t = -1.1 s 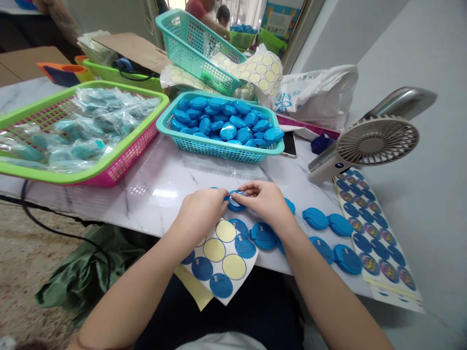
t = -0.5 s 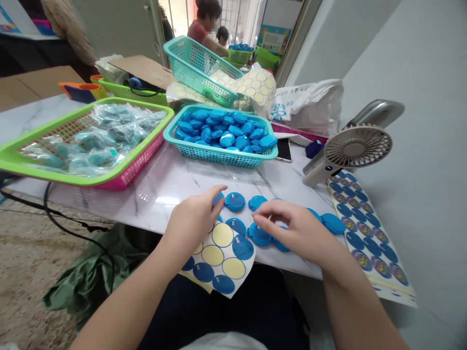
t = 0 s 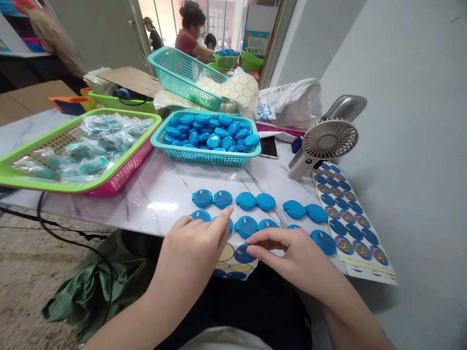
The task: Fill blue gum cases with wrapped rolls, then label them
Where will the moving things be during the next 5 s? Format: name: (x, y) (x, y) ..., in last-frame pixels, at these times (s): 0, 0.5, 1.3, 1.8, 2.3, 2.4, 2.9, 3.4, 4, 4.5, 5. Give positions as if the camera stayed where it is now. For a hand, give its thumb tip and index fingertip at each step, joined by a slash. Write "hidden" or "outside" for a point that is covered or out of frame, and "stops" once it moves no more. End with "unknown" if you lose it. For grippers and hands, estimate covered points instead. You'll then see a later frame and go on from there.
sticker sheet with blue round labels and yellow backing: (230, 261) (236, 261) (231, 241) (230, 241) (225, 251) (222, 268) (265, 302) (256, 259) (251, 236) stops
round blue sticker: (244, 254) (250, 254) (248, 198) stops
round blue sticker: (236, 276) (241, 278) (245, 263) (245, 262) (247, 273) (251, 289) (274, 307) (280, 236) (284, 195) (267, 199) (268, 200)
left hand: (225, 220)/(230, 207) (237, 220)/(237, 215) (235, 200)/(236, 196) (236, 200)/(236, 198) (215, 195)/(215, 185) (211, 204)/(213, 189) (242, 308)/(257, 298) (287, 266)/(277, 258) (258, 201)/(257, 196) (255, 201)/(253, 199) (255, 200)/(255, 202)
right hand: (248, 246)/(243, 249) (257, 247)/(254, 250) (245, 195)/(251, 195) (244, 196)/(252, 194) (253, 280)/(264, 271) (260, 288)/(267, 279) (282, 314)/(276, 306) (318, 294)/(295, 294) (281, 197)/(286, 196) (264, 196)/(270, 197) (268, 199)/(272, 194)

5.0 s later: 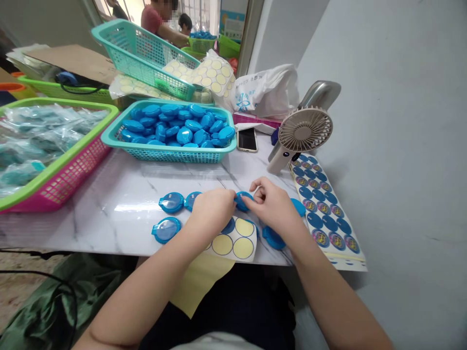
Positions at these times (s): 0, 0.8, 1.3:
sticker sheet with blue round labels and yellow backing: (230, 240) (263, 276) (270, 275)
left hand: (231, 200)/(232, 201) (263, 216)/(276, 201) (273, 216)/(282, 204)
right hand: (244, 198)/(247, 193) (292, 268)/(276, 262) (315, 284)/(288, 269)

